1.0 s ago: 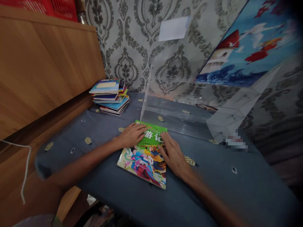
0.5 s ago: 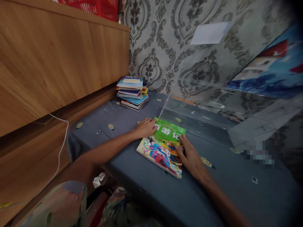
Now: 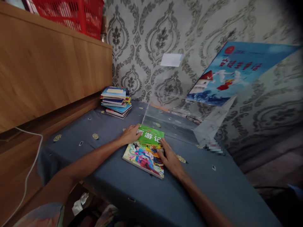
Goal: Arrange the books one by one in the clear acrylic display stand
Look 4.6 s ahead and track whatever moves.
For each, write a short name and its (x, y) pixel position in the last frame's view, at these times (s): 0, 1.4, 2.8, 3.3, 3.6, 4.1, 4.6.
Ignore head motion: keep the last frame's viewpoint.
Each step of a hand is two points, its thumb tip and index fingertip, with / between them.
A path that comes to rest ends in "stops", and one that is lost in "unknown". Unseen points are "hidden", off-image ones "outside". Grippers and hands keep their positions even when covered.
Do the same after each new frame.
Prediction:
green Journey to the West book: (146, 149) (149, 149) (178, 136) (181, 135) (181, 136) (180, 134) (182, 134)
left hand: (140, 133)/(141, 127) (143, 130)/(141, 131) (159, 118)/(158, 122) (166, 114)/(163, 122) (166, 113)/(162, 123) (166, 113)/(161, 121) (167, 122)/(161, 129)
right hand: (157, 149)/(158, 139) (156, 148)/(158, 137) (198, 143)/(196, 135) (197, 144)/(195, 136) (197, 143)/(194, 136) (200, 139)/(192, 135) (210, 139)/(202, 145)

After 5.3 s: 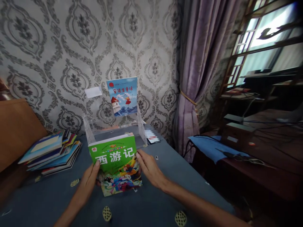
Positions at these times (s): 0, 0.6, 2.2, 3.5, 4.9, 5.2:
green Journey to the West book: (116, 166) (126, 162) (126, 104) (126, 109) stops
left hand: (101, 160)/(106, 165) (114, 154)/(115, 159) (116, 105)/(116, 106) (116, 109)/(113, 109) stops
right hand: (136, 153)/(135, 161) (140, 146)/(142, 154) (139, 98)/(137, 101) (138, 103)/(135, 102) stops

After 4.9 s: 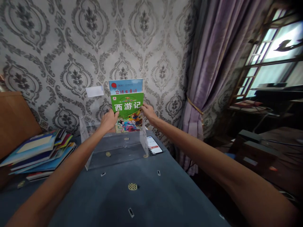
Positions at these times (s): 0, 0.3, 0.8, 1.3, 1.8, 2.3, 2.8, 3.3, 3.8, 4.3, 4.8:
blue little carp picture book: (31, 148) (31, 148) (31, 148) (31, 148) (31, 148) (31, 148) (31, 148) (34, 145) (35, 180) (87, 226) (112, 214)
left hand: (117, 112)/(113, 113) (117, 112)/(113, 113) (117, 112)/(112, 111) (117, 114)/(112, 113) (113, 120)/(110, 116) unknown
right hand: (141, 107)/(136, 105) (141, 107)/(137, 106) (142, 108)/(137, 106) (142, 109)/(139, 107) (144, 112)/(141, 110) (131, 148)/(130, 145) (113, 174)/(110, 172) (114, 174)/(110, 177) (114, 177)/(110, 179) (112, 183)/(106, 183) (106, 202)/(100, 191)

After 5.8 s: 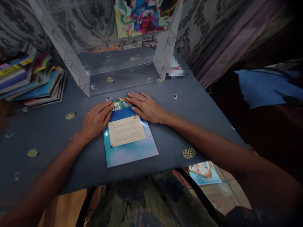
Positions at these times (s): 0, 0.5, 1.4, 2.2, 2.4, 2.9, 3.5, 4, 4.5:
blue little carp picture book: (127, 130) (127, 130) (127, 130) (114, 112) (115, 113) (114, 115) (114, 115) (112, 114) (116, 126)
left hand: (111, 111)/(115, 105) (113, 139)/(119, 130) (155, 167)/(161, 158) (111, 136)/(106, 138) (122, 115)/(121, 112) (140, 122)/(145, 115) (124, 137)/(131, 129) (100, 141)/(102, 129) (105, 162)/(100, 135)
right hand: (132, 107)/(125, 99) (132, 107)/(125, 99) (131, 107)/(124, 99) (148, 121)/(141, 118) (147, 108)/(140, 108) (149, 100)/(141, 93) (144, 113)/(135, 112) (139, 117)/(131, 114) (142, 142)/(134, 125)

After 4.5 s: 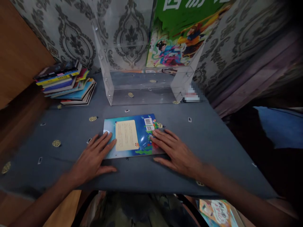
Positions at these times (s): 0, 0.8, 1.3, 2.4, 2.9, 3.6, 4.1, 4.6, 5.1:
blue little carp picture book: (133, 135) (135, 159) (146, 125) (141, 134) (140, 134) (140, 134) (140, 134) (126, 137) (120, 138)
left hand: (115, 167)/(117, 140) (98, 166)/(106, 154) (118, 94)/(117, 90) (123, 119)/(126, 114) (124, 118)/(127, 114) (152, 122)/(157, 118) (167, 171)/(167, 160) (137, 159)/(133, 154) (137, 151)/(136, 142)
right hand: (154, 156)/(148, 138) (173, 183)/(157, 168) (179, 141)/(164, 143) (136, 128)/(133, 117) (148, 114)/(144, 108) (153, 109)/(147, 104) (151, 113)/(145, 107) (158, 130)/(153, 127) (155, 135)/(148, 134)

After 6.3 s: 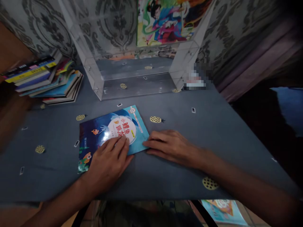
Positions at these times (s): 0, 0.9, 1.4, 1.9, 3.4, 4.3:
left hand: (131, 153)/(130, 142) (120, 182)/(122, 160) (111, 177)/(120, 169) (115, 178)/(120, 168) (107, 158)/(107, 133) (105, 124)/(103, 113)
right hand: (147, 152)/(144, 147) (139, 112)/(132, 112) (132, 146)/(120, 145) (122, 189)/(122, 182) (136, 173)/(120, 136) (131, 142)/(128, 113)

